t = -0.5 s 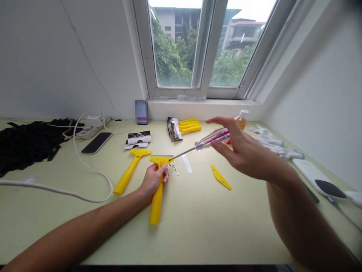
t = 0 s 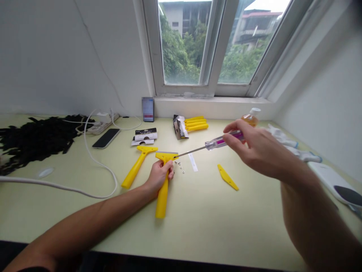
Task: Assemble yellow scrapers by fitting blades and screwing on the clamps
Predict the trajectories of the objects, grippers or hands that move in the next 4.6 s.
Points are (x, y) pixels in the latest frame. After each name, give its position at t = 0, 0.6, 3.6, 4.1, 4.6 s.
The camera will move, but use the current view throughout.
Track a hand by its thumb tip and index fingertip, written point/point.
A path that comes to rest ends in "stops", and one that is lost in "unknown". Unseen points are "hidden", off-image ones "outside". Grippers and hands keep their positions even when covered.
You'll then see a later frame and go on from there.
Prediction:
yellow scraper with blade and clamp: (163, 184) (165, 186) (165, 185) (164, 184) (160, 175)
purple-handled screwdriver: (210, 145) (216, 143) (217, 152) stops
left hand: (176, 162)/(171, 168) (177, 161)/(172, 169) (175, 162)/(172, 170) (176, 161)/(172, 170) (170, 154)/(165, 162)

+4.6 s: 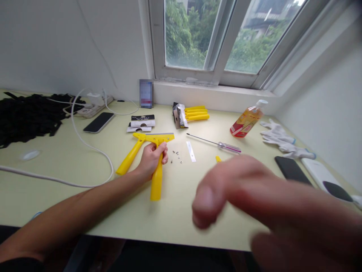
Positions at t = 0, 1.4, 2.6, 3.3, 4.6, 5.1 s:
yellow scraper with blade and clamp: (158, 165) (168, 157) (166, 129) (158, 138) (172, 153) (172, 156)
left hand: (169, 143)/(164, 151) (173, 164)/(179, 154) (165, 130)/(169, 123) (173, 124)/(173, 122) (188, 136)/(186, 131) (189, 139)/(181, 134)

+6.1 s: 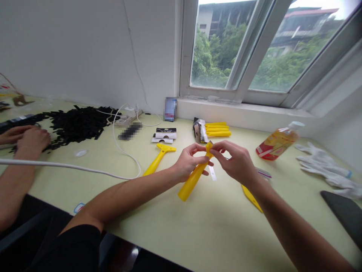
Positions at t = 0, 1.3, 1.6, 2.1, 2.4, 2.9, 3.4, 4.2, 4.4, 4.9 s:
yellow scraper with blade and clamp: (196, 173) (193, 165) (191, 163) (192, 163) (192, 163) (190, 166) (190, 166) (186, 162) (187, 163) (181, 156)
purple-handled screwdriver: (263, 175) (249, 151) (258, 154) (254, 156) (253, 157) (250, 156) (250, 156) (254, 152) (258, 145) (233, 138)
left hand: (214, 158)/(206, 152) (207, 148)/(198, 144) (204, 145)/(195, 141) (204, 146)/(195, 142) (204, 146)/(196, 142) (202, 147)/(195, 143) (202, 146)/(195, 143) (198, 144)/(192, 141) (198, 145)/(192, 141) (188, 140)/(183, 136)
right hand: (212, 151)/(212, 151) (251, 156)/(248, 155) (263, 157)/(250, 152) (256, 160)/(244, 156) (255, 160)/(243, 156) (252, 160)/(243, 157) (251, 160)/(242, 156) (270, 161)/(269, 148) (292, 125)/(294, 127) (254, 141)/(262, 131)

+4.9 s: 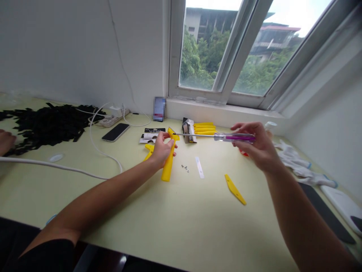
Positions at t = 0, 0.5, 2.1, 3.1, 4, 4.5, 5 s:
purple-handled screwdriver: (218, 137) hidden (233, 135) (235, 135) (236, 131) (231, 131) (229, 132)
left hand: (177, 139)/(171, 136) (183, 141)/(176, 139) (184, 139)/(176, 135) (185, 140)/(176, 136) (185, 139)/(180, 134) stops

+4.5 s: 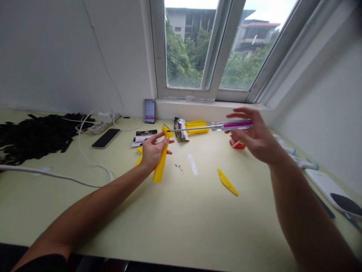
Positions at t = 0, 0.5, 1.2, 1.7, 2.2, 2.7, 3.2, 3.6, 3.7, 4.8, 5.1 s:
yellow scraper with blade and clamp: (162, 156) (161, 155) (161, 155) (160, 153) (156, 149) (165, 151) (177, 152) (193, 138) (190, 141) (211, 128) (207, 131)
purple-handled screwdriver: (214, 127) (212, 128) (211, 128) (215, 126) (210, 151) (190, 184) (185, 182) stops
black and white card sleeve: (145, 134) (145, 134) (145, 134) (145, 134) (145, 134) (145, 134) (145, 134) (145, 134) (146, 135) (204, 154) (206, 156)
left hand: (172, 138)/(168, 132) (172, 138)/(168, 132) (172, 138)/(168, 133) (171, 135)/(167, 131) (160, 134)/(159, 130) (173, 138)/(165, 135) (179, 145)/(175, 139) (152, 138)/(150, 130) (150, 140)/(148, 130) (186, 161)/(195, 143) (186, 163)/(196, 145)
right hand: (233, 127)/(231, 116) (228, 132)/(232, 116) (226, 133)/(230, 120) (230, 127)/(236, 119) (228, 150)/(230, 145) (208, 186)/(199, 177) (176, 163)/(175, 154) (195, 150)/(195, 145) (194, 152)/(194, 147) (200, 135)/(200, 128) (197, 139)/(196, 133)

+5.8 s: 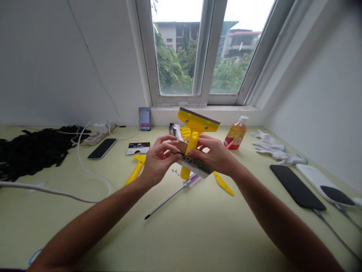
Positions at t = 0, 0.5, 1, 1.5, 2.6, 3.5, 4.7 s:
yellow scraper with blade and clamp: (192, 144) (183, 172) (175, 170) (167, 155) (188, 140) (191, 138) (192, 141)
yellow scraper body without blade: (135, 172) (135, 172) (135, 172) (135, 172) (135, 172) (135, 172) (138, 149)
black and white card sleeve: (195, 164) (188, 162) (180, 151) (174, 132) (177, 140) (180, 140) (176, 142)
left hand: (182, 157)/(178, 153) (175, 152)/(171, 149) (170, 146)/(167, 141) (172, 123)/(166, 119) (177, 147)/(175, 146) (180, 144)/(177, 146) (157, 142)/(159, 137)
right hand: (186, 152)/(186, 151) (189, 151)/(180, 153) (198, 141)/(188, 135) (179, 161)/(176, 146) (199, 140)/(197, 137) (201, 139)/(199, 136) (188, 161)/(187, 161)

